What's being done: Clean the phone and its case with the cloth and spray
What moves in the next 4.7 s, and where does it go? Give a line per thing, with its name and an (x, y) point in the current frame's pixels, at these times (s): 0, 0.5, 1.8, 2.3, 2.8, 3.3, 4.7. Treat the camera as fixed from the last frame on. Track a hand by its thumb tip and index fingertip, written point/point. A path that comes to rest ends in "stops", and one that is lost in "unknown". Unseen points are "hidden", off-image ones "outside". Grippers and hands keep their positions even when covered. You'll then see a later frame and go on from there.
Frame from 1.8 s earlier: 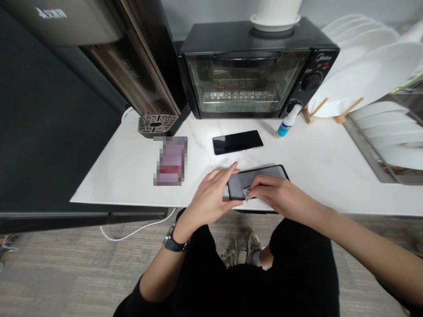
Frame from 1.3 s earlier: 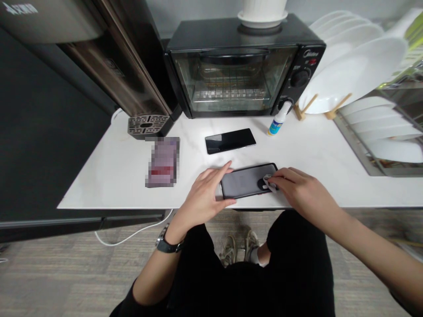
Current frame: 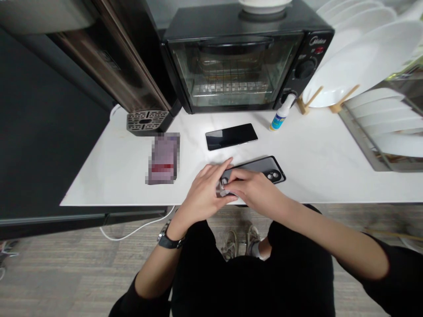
small white cleaning cloth: (223, 185) (269, 177) (225, 188) (265, 179) (270, 169) (250, 169) (268, 168)
right hand: (229, 188)/(225, 194) (276, 176)/(266, 178) (232, 190)/(228, 196) (277, 181)/(265, 183) (277, 170)/(272, 168) (253, 168)/(249, 169) (273, 164)/(267, 163)

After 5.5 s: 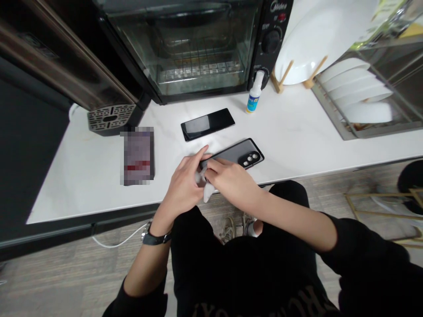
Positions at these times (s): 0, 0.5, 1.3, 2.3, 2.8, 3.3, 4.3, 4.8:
small white cleaning cloth: (207, 185) (244, 164) (225, 160) (248, 160) (226, 154) (211, 171) (209, 176) (239, 167)
left hand: (212, 183)/(211, 146) (220, 184)/(211, 146) (220, 186)/(213, 146) stops
right hand: (213, 175)/(209, 178) (251, 160)/(249, 163) (232, 154)/(234, 156) (258, 157)/(254, 159) (238, 151)/(236, 157) (218, 166)/(218, 169) (214, 171)/(216, 176) (242, 166)/(240, 170)

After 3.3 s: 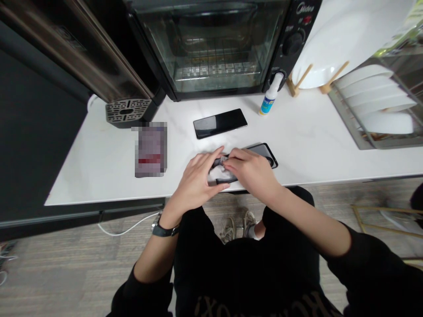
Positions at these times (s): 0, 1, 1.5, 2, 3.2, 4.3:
small white cleaning cloth: (221, 169) (218, 174) (250, 168) (221, 172) (246, 166) (236, 185)
right hand: (228, 165)/(227, 168) (224, 170)/(225, 175) (253, 167)/(250, 170) (228, 170)/(228, 174) (248, 161)/(248, 164) (236, 180)/(235, 184)

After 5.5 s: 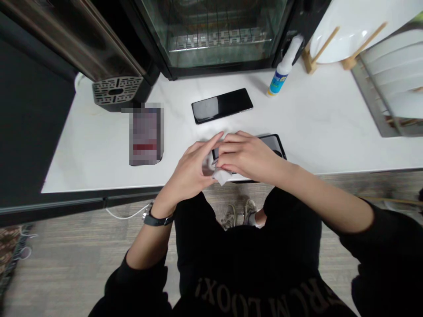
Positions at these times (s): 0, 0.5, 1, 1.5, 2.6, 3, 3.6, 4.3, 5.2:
small white cleaning cloth: (219, 171) (269, 149) (218, 167) (274, 155) (231, 150) (265, 143) (226, 169) (230, 157) (228, 149)
right hand: (220, 163)/(219, 166) (269, 143)/(265, 145) (216, 164)/(219, 169) (277, 152)/(275, 154) (235, 146)/(234, 148) (271, 134)/(264, 141) (231, 164)/(233, 167) (232, 153)/(232, 156) (231, 146)/(231, 152)

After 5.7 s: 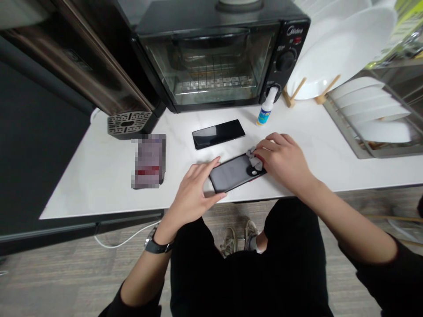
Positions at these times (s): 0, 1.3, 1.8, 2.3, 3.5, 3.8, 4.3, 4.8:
small white cleaning cloth: (254, 159) (222, 183) (260, 159) (218, 183) (214, 176) (230, 163) (218, 170) (250, 154)
right hand: (257, 153)/(251, 156) (231, 181)/(227, 183) (265, 158)/(253, 160) (222, 179)/(216, 181) (208, 219)/(213, 177) (220, 199)/(232, 160) (203, 217)/(215, 172) (234, 181)/(245, 150)

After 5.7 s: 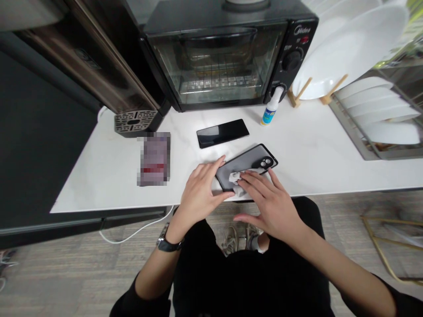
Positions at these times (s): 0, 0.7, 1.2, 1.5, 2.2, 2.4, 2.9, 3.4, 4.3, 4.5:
small white cleaning cloth: (237, 181) (222, 181) (258, 162) (232, 170) (232, 167) (249, 157) (232, 163) (224, 171) (229, 174) (257, 154)
left hand: (231, 191)/(227, 156) (220, 188)/(224, 155) (233, 190)/(225, 154) (232, 189)/(226, 156) (233, 190)/(225, 155) (233, 190)/(225, 156) (231, 190)/(223, 155) (226, 190)/(221, 155) (235, 191)/(226, 155) (237, 194)/(227, 156)
right hand: (232, 220)/(234, 183) (217, 219)/(219, 185) (246, 194)/(257, 163) (228, 207)/(237, 169) (225, 200)/(236, 166) (232, 188)/(244, 157) (218, 209)/(226, 174) (211, 220)/(219, 171) (222, 224)/(221, 179) (244, 186)/(245, 158)

